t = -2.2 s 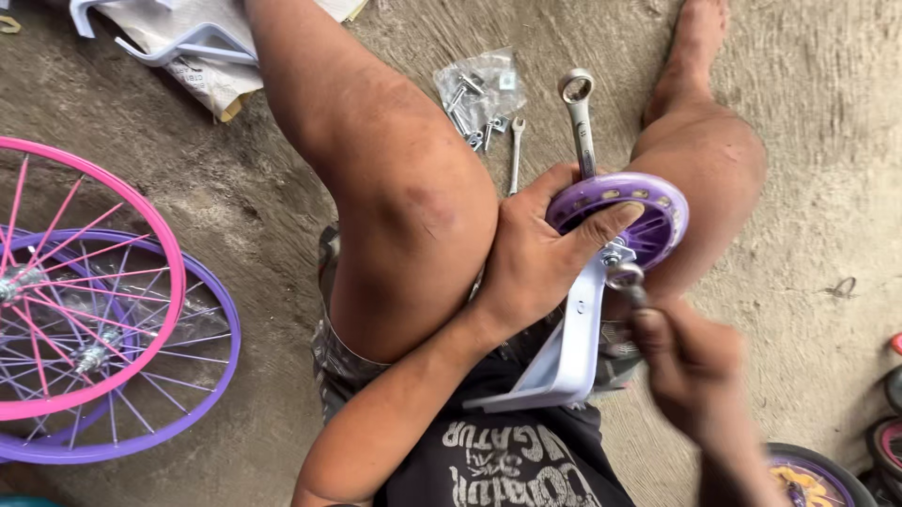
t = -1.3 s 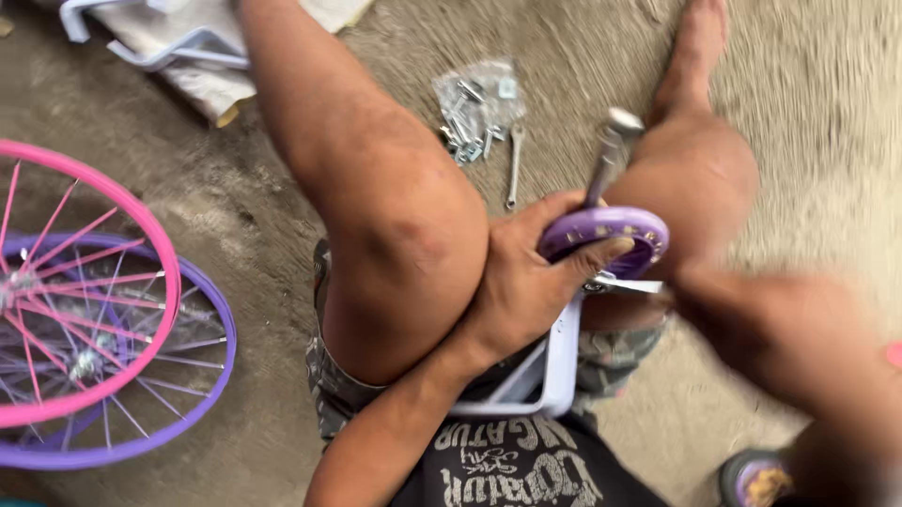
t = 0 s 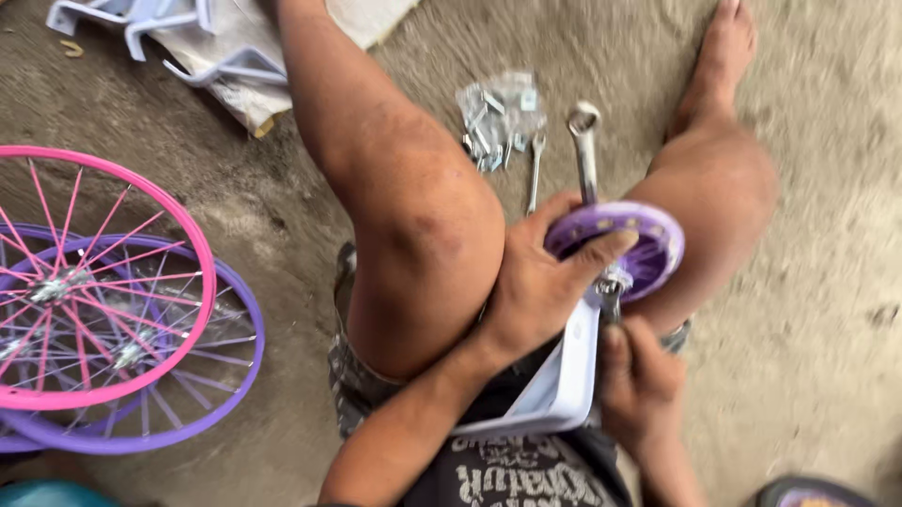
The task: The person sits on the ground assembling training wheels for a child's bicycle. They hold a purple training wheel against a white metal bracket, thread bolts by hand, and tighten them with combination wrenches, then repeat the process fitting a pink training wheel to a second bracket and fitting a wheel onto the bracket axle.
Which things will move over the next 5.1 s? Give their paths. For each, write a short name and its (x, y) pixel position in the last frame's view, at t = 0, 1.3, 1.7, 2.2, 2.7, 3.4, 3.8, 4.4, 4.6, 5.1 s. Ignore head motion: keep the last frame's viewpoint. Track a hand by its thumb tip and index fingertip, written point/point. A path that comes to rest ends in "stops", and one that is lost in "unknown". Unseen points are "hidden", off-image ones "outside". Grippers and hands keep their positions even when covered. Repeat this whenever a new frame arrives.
purple training wheel: (615, 251) (633, 244) (623, 239) (632, 243) (624, 237) (637, 244) (621, 232) (619, 232) (629, 240) (658, 300)
white metal bracket: (571, 373) (577, 369) (572, 361) (585, 368) (577, 364) (607, 368) (583, 364) (578, 368) (599, 361) (620, 411)
steel combination wrench: (585, 152) (598, 148) (591, 147) (584, 153) (590, 147) (601, 155) (585, 144) (525, 153) (545, 188) (513, 175)
steel combination wrench: (610, 310) (674, 300) (663, 272) (647, 314) (653, 274) (661, 302) (633, 295) (626, 302) (733, 313) (729, 312)
left hand: (639, 234)/(625, 213) (649, 243)/(637, 221) (642, 236)/(627, 211) (646, 240)/(631, 222) (644, 243)/(625, 208) (652, 245)/(636, 221) (631, 230)/(620, 206) (620, 231)/(607, 217) (644, 247)/(618, 222) (659, 410)/(596, 247)
right hand: (611, 330)/(607, 340) (695, 334)/(719, 335) (699, 298)/(744, 290) (652, 338)/(650, 345) (705, 305)/(734, 277) (678, 327)/(698, 338) (644, 314)/(646, 325) (583, 340)/(570, 333) (723, 332)/(674, 318) (661, 357)/(630, 353)

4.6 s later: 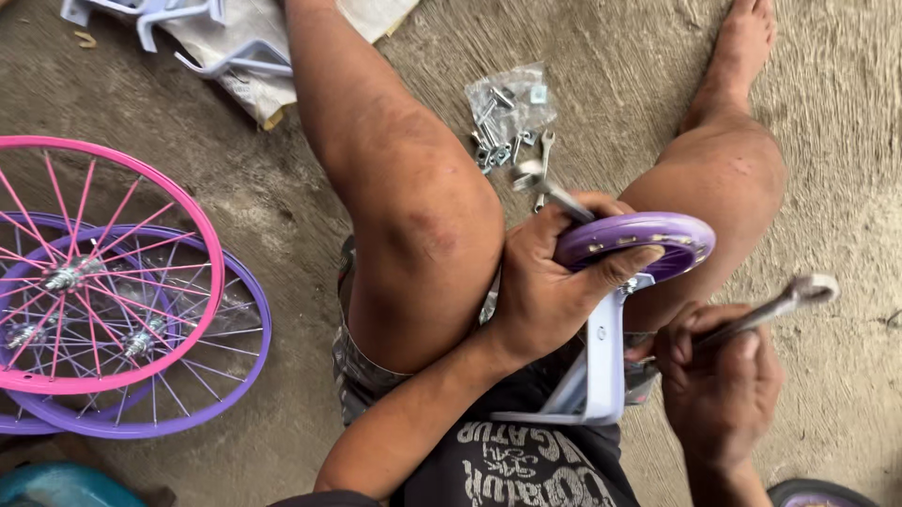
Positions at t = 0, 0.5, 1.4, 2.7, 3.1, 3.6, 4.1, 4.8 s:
purple training wheel: (636, 248) (664, 309) (631, 317) (618, 309) (624, 311) (620, 313) (605, 306) (643, 319)
white metal bracket: (602, 369) (621, 419) (646, 409) (608, 425) (609, 424) (607, 421) (589, 409) (631, 421)
steel combination wrench: (552, 193) (520, 181) (603, 240) (561, 249) (580, 257) (589, 257) (539, 259) (604, 293)
steel combination wrench: (740, 324) (735, 322) (711, 324) (664, 344) (671, 338) (802, 330) (653, 358) (744, 356)
left hand: (651, 256)/(625, 229) (661, 423)/(602, 256) (638, 443)/(620, 250) (613, 351)/(574, 291) (619, 355)/(589, 290) (605, 362)/(587, 298) (596, 321)/(585, 297) (644, 345)/(594, 311)
right hand: (729, 343)/(679, 327) (664, 365)/(633, 359) (651, 354)/(630, 356) (695, 371)/(690, 328) (725, 363)/(693, 320) (684, 375)/(728, 365) (678, 385)/(677, 361) (693, 411)/(694, 361)

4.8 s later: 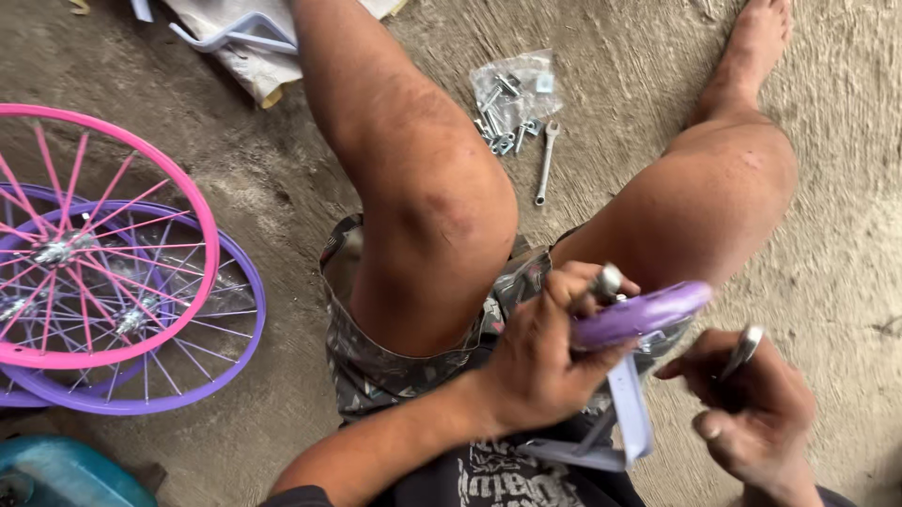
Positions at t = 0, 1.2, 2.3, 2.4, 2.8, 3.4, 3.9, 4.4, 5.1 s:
purple training wheel: (641, 314) (671, 370) (659, 410) (650, 413) (645, 431) (666, 393) (657, 375) (649, 359) (604, 280)
white metal bracket: (624, 415) (576, 427) (550, 425) (547, 426) (553, 426) (563, 426) (571, 425) (573, 424) (595, 375)
steel combination wrench: (603, 286) (636, 293) (600, 359) (603, 368) (585, 327) (608, 367) (616, 360) (613, 346) hidden
steel combination wrench: (740, 355) hidden hidden hidden hidden hidden hidden hidden (633, 352)
left hand: (641, 340)/(592, 303) (605, 346)/(629, 317) (617, 364)/(609, 316) (616, 373)/(615, 314) (620, 388)/(638, 329) (605, 388)/(591, 346) (617, 389)/(607, 348) (599, 365)/(626, 308) (604, 321)/(597, 259)
right hand: (686, 407)/(689, 358) (647, 441)/(685, 345) (658, 458)/(665, 376) (659, 458)/(665, 377) (648, 446)/(652, 372) (651, 439)/(646, 373) (641, 437)/(650, 369) (628, 418)/(665, 344) (622, 384)/(631, 321)

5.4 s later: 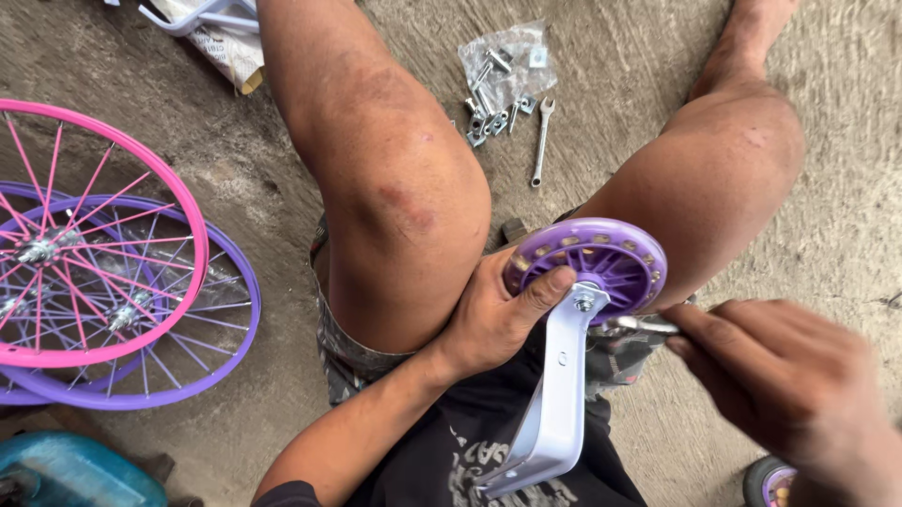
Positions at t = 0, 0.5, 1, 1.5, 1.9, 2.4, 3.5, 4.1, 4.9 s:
purple training wheel: (588, 270) (591, 286) (587, 286) (599, 288) (575, 278) (598, 297) (548, 226) (546, 276) (659, 195)
white metal bracket: (561, 394) (570, 418) (566, 418) (577, 411) (558, 397) (561, 406) (571, 340) (601, 325) (678, 310)
steel combination wrench: (651, 325) (620, 326) (628, 321) (646, 339) (797, 229) (711, 326) (618, 343) (634, 304) (743, 247)
left hand: (572, 276)/(591, 261) (593, 304)/(582, 305) (584, 293)/(590, 295) (605, 301)/(596, 288) (590, 294)/(585, 278) (600, 307)/(593, 282) (555, 246)/(566, 214) (546, 353)/(533, 233) (484, 239)/(447, 172)
right hand: (677, 346)/(680, 315) (675, 340)/(696, 318) (641, 339)/(667, 322) (688, 374)/(712, 342) (668, 311)/(672, 274) (647, 345)/(684, 326) (616, 437)/(610, 319) (604, 356)/(587, 311) (705, 298)/(681, 259)

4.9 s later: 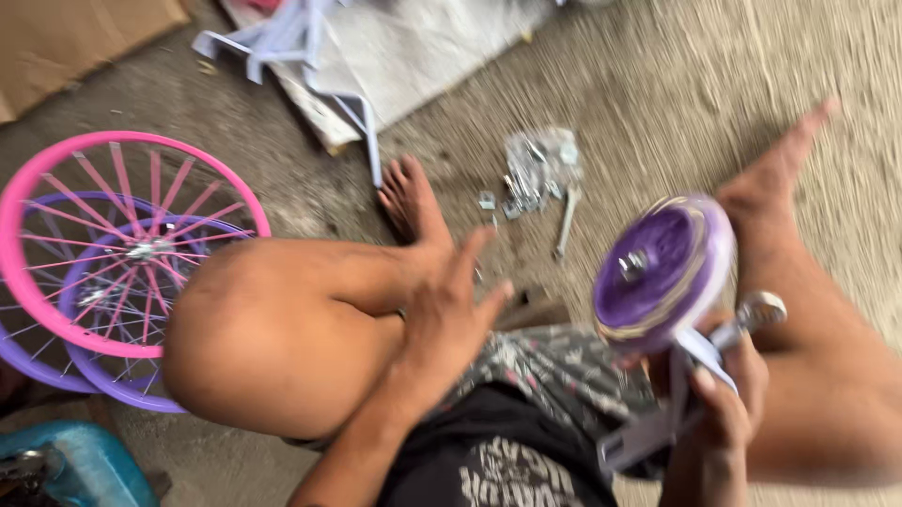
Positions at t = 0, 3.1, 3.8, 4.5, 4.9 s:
white metal bracket: (684, 387) outside stops
steel combination wrench: hidden (330, 176) (364, 148) (550, 84) (547, 125)
pink training wheel: hidden (380, 176) (429, 129) (632, 100) (630, 146)
white metal bracket: hidden hidden (660, 262) (762, 346) (773, 345)
left hand: (509, 293)/(485, 233) (348, 139)/(353, 134) (400, 138)/(398, 122) (656, 76)/(658, 60) (639, 141)/(632, 124)

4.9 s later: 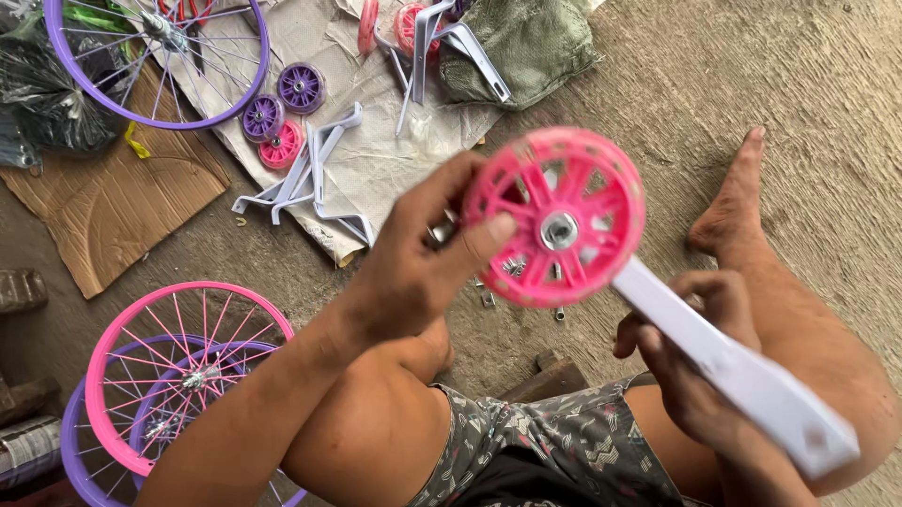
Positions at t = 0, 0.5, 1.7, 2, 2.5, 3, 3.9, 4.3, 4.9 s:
steel combination wrench: (443, 230) (489, 263) (340, 242) (298, 236) (417, 270) (470, 290) (553, 320) (619, 348) (544, 294)
pink training wheel: (554, 217) (580, 220) (431, 225) (431, 188) (531, 239) (698, 481) (709, 445) (681, 358) (721, 357)
white metal bracket: (733, 363) (575, 312) (341, 279) (375, 253) (477, 288) (580, 324) (603, 326) (650, 364) (666, 372)
steel axle bolt: hidden hidden hidden hidden hidden (724, 389) (716, 416) (711, 394) (705, 373)
left hand: (507, 227)/(510, 213) (545, 240)/(541, 211) (334, 257)/(318, 158) (396, 235)/(359, 165) (506, 281)/(458, 213) (596, 459)/(606, 429) (651, 440)/(660, 422) (673, 364)/(662, 301) (654, 393)/(673, 342)
right hand: (648, 333)/(662, 315) (615, 358)/(583, 358) (545, 263)/(555, 245) (501, 245)/(513, 220) (494, 245)/(499, 204) (749, 384)/(767, 350) (727, 434)/(754, 422) (698, 351)/(687, 345) (790, 393)/(713, 307)

